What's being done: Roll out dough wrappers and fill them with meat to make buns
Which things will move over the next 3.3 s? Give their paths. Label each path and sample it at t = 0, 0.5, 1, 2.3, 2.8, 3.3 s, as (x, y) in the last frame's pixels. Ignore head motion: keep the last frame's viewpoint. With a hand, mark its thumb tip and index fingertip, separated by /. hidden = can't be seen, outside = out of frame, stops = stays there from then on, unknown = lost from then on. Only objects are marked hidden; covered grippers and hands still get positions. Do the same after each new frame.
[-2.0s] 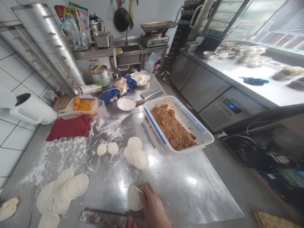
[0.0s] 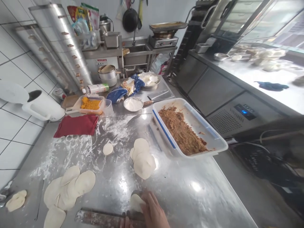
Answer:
dark rolling pin: (109, 220) (124, 199) (122, 205) (114, 210) (116, 196) (120, 208)
round dough wrapper: (137, 203) hidden hidden (128, 163) stops
round dough wrapper: (108, 149) (108, 149) (108, 149) (107, 147) (121, 169) (139, 197)
left hand: (137, 211)/(135, 201) (145, 213)/(141, 194) (149, 218)/(145, 199) (139, 209)/(140, 201) (140, 205)/(130, 186) (144, 220)/(140, 200)
right hand: (143, 196)/(138, 196) (146, 197)/(140, 194) (148, 196)/(144, 200) (109, 148)/(112, 144) (136, 195)/(132, 197) (145, 197)/(141, 201)

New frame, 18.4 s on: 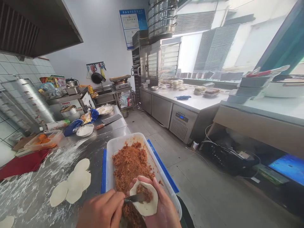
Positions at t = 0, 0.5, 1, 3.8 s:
round dough wrapper: (144, 198) (148, 193) (156, 195) (164, 193)
right hand: (153, 175)/(140, 176) (151, 177)/(144, 173) (159, 175)/(152, 173) (170, 176)/(161, 172)

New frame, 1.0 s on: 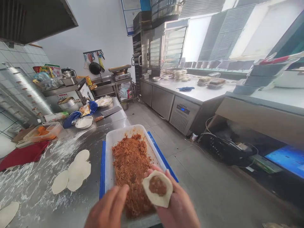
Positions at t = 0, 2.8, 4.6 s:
round dough wrapper: (158, 188) (167, 186) (177, 184)
right hand: (162, 168)/(154, 166) (174, 170)/(164, 165) (185, 168)/(173, 165)

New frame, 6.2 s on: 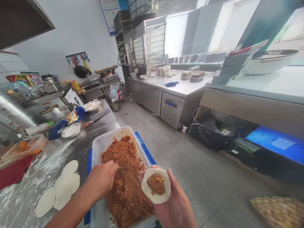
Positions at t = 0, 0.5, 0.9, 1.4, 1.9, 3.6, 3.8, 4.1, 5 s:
round dough wrapper: (156, 186) (156, 186) (156, 185) (155, 187) (156, 188) (140, 193) (146, 192) (157, 188) (160, 188)
flat metal filling spatula: (121, 168) (119, 171) (117, 174) (120, 165) (123, 158) hidden (129, 185) (120, 165) (120, 184)
left hand: (114, 168)/(115, 172) (108, 164)/(112, 166) (111, 172)/(116, 176) (99, 164)/(104, 164) (114, 162)/(119, 163) unknown
right hand: (168, 167)/(152, 166) (169, 169)/(154, 168) (167, 169)/(153, 166) (166, 169)/(152, 166) (168, 170)/(152, 168) (152, 172)/(137, 172) (157, 171)/(145, 168) (170, 171)/(156, 166) (172, 170)/(158, 168)

